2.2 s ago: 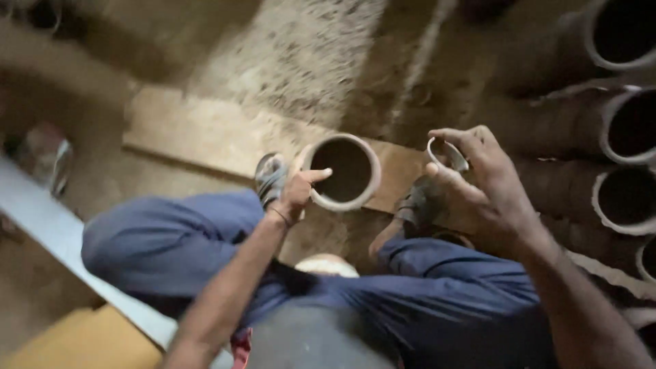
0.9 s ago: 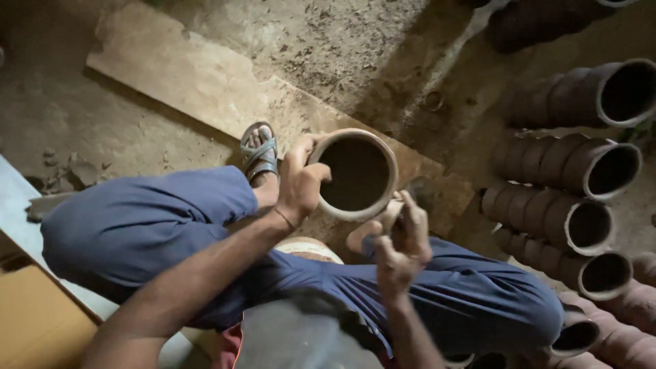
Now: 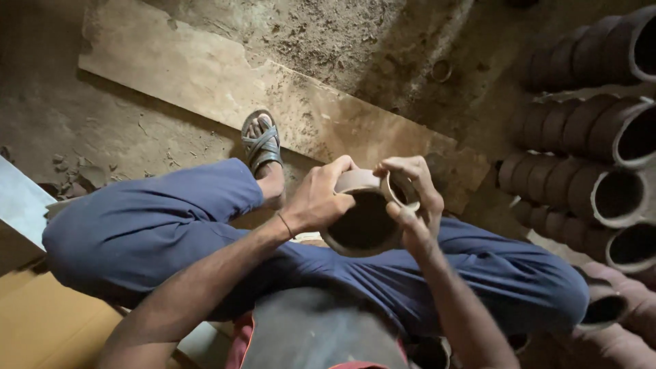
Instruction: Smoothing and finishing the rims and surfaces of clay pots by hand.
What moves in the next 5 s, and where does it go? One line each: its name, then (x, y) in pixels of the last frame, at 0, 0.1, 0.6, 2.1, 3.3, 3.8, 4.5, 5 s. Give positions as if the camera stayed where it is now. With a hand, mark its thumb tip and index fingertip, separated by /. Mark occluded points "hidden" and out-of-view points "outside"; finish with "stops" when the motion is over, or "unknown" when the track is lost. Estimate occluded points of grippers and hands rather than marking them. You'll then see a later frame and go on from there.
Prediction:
small round clay pot: (362, 213) (360, 213) (365, 214) (366, 209) (367, 182) (371, 201) (363, 171) (367, 160)
ring-shaped scraping tool: (402, 192) (403, 194) (409, 202) (411, 199) (428, 177) (417, 188) (412, 193) (409, 197)
left hand: (348, 197)/(355, 175) (349, 197)/(355, 175) (352, 201)/(359, 179) (350, 197)/(357, 177) (340, 179)/(344, 161) (351, 191)/(355, 172) (338, 172)/(341, 159) (341, 159)/(340, 148)
right hand: (392, 207)/(386, 164) (392, 211)/(388, 169) (402, 218)/(396, 178) (389, 211)/(398, 170) (424, 198)/(444, 154) (399, 201)/(406, 161) (389, 192)/(420, 163) (387, 190)/(420, 165)

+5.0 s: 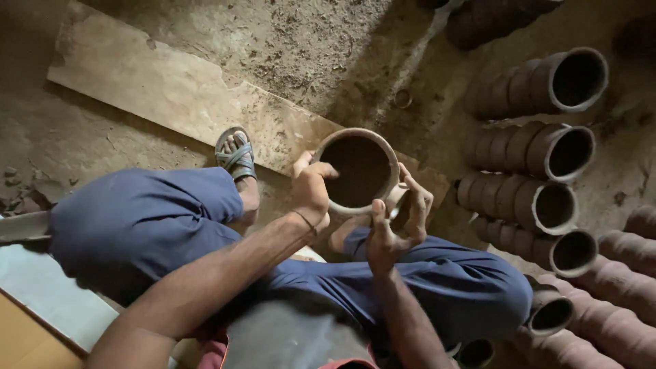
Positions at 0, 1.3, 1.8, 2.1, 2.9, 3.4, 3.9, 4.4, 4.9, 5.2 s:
small round clay pot: (355, 171) (352, 210) (348, 189) (343, 166) (355, 200) (355, 189) (353, 176) (341, 153) (347, 179) (356, 202)
ring-shaped scraping tool: (398, 203) (396, 198) (396, 206) (377, 232) (406, 199) (392, 231) (405, 182) (360, 225) (402, 198) (407, 193)
left hand: (330, 170)/(328, 160) (333, 190)/(344, 177) (327, 176)/(333, 163) (316, 162)/(320, 146) (331, 192)/(331, 179) (331, 190)/(332, 176) (333, 189)/(328, 170) (324, 174)/(335, 169) (338, 203)/(346, 207) (334, 216)/(329, 189)
right hand: (377, 197)/(407, 174) (382, 212)/(395, 168) (370, 211)/(399, 177) (366, 220)/(385, 201) (391, 200)/(406, 171) (371, 227)/(402, 207) (385, 193)/(414, 161) (340, 217)/(373, 200) (392, 213)/(410, 181) (418, 198)/(425, 170)

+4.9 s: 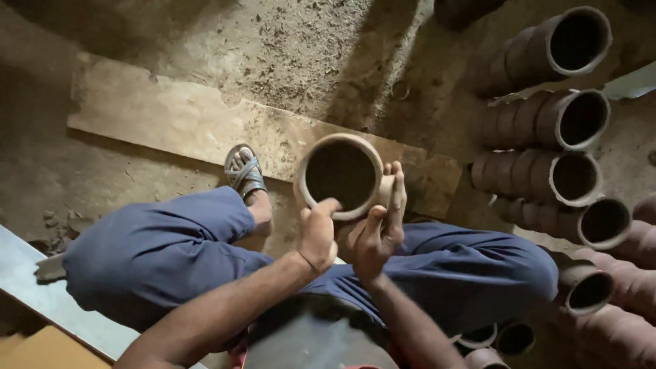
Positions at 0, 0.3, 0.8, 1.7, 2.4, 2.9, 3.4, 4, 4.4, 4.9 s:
small round clay pot: (340, 177) (353, 199) (362, 221) (359, 207) (366, 225) (365, 230) (359, 199) (354, 199) (365, 234) (357, 199)
ring-shaped scraping tool: (386, 191) (392, 185) (393, 181) (405, 203) (388, 194) (373, 196) (396, 173) (396, 196) (354, 204) (402, 169)
left hand: (334, 203)/(343, 205) (331, 215)/(324, 189) (332, 214)/(339, 193) (331, 210)/(335, 182) (330, 217)/(341, 191) (333, 220)/(342, 192) (357, 198)/(340, 171) (327, 207)/(329, 173) (343, 222)/(355, 203) (350, 192)/(335, 170)
right hand: (377, 207)/(394, 172) (402, 189)/(408, 160) (380, 179)/(367, 162) (407, 212)/(414, 184) (385, 204)/(378, 182) (371, 210)/(365, 184) (405, 176)/(392, 164) (397, 204)/(408, 178) (366, 214)/(347, 191) (409, 172)/(391, 160)

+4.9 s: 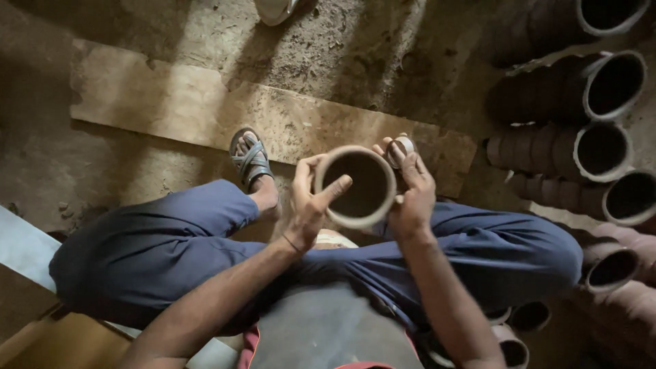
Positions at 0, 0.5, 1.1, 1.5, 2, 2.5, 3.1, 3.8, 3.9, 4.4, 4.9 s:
small round clay pot: (356, 187) (345, 185) (358, 222) (353, 207) (320, 180) (317, 152) (377, 194) (359, 201) (364, 201) (358, 206) (355, 214)
ring-shaped scraping tool: (401, 150) (390, 179) (329, 193) (369, 175) (363, 168) (385, 132) (394, 137) (379, 157) (369, 158) (381, 156) (368, 204)
left hand: (347, 181)/(330, 158) (322, 197)/(318, 157) (331, 210)/(327, 178) (338, 194)/(331, 144) (293, 177)/(290, 120) (301, 164)/(290, 139) (379, 251)/(360, 172) (342, 200)/(334, 218) (342, 201)/(331, 221) (342, 189)/(342, 209) (340, 188)/(342, 211)
right hand: (409, 153)/(389, 141) (390, 188)/(399, 160) (342, 206)/(318, 191) (358, 194)/(355, 152) (349, 193)/(348, 146) (389, 138)/(369, 126) (416, 134)/(374, 141) (392, 154)/(365, 160) (385, 154)/(357, 161) (390, 157)/(378, 146) (350, 220)/(366, 175)

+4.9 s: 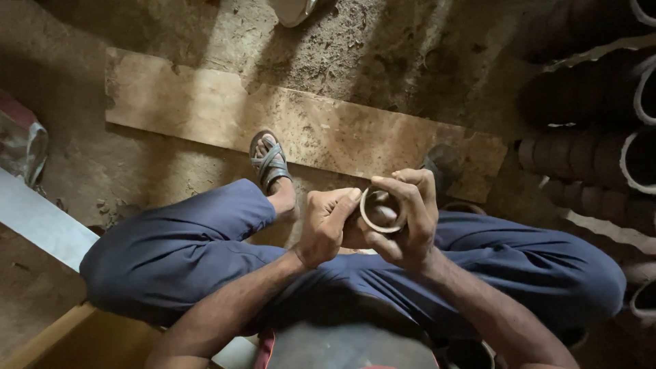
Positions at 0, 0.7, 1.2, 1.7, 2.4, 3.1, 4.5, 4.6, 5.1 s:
small round clay pot: (369, 217) (371, 216) (371, 217) (370, 217) (359, 213) (361, 213) (345, 186) stops
ring-shaped scraping tool: (382, 208) (391, 216) (389, 217) (386, 215) (391, 246) (379, 225) (355, 235) (367, 237) (359, 246)
left hand: (355, 191)/(357, 214) (357, 193)/(357, 218) (359, 194)/(371, 207) (358, 195)/(369, 206) (336, 184)/(339, 212) (338, 179)/(332, 211) (303, 168)/(333, 158) (305, 169)/(334, 159) (299, 171)/(329, 155)
right hand: (363, 224)/(382, 178) (372, 233)/(385, 187) (366, 228)/(384, 190) (366, 226)/(379, 191) (369, 245)/(381, 216) (349, 222)/(377, 196) (329, 242)/(359, 205) (335, 243)/(369, 200) (344, 236)/(358, 213)

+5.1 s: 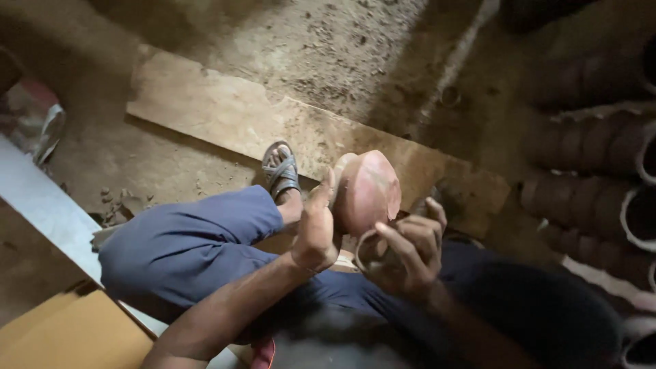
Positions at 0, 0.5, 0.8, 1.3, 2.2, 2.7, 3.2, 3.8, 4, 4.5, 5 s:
small round clay pot: (367, 193) (362, 192) (363, 193) (362, 199) (359, 207) (393, 206) (424, 227) (431, 214) (410, 198) (394, 212) (393, 225)
ring-shaped scraping tool: (377, 252) (381, 205) (378, 218) (374, 213) (350, 259) (393, 165) (410, 168) (428, 162) (442, 170) (406, 174) (432, 184)
left hand: (324, 172)/(352, 161) (356, 202)/(362, 184) (354, 192)/(362, 183) (356, 177)/(378, 191) (344, 164)/(363, 186) (406, 240)/(419, 210) (425, 283)/(405, 179) (424, 253)/(419, 196) (404, 240)/(398, 215) (375, 219)/(375, 239) (369, 207)/(369, 234)
right hand: (362, 241)/(383, 220) (361, 220)/(387, 176) (362, 230)/(383, 192) (357, 228)/(379, 188) (344, 257)/(345, 236) (396, 218)/(404, 176) (465, 209)/(447, 183) (463, 167)/(422, 160) (460, 168)/(427, 159) (422, 172)/(394, 176) (448, 181)/(429, 167)

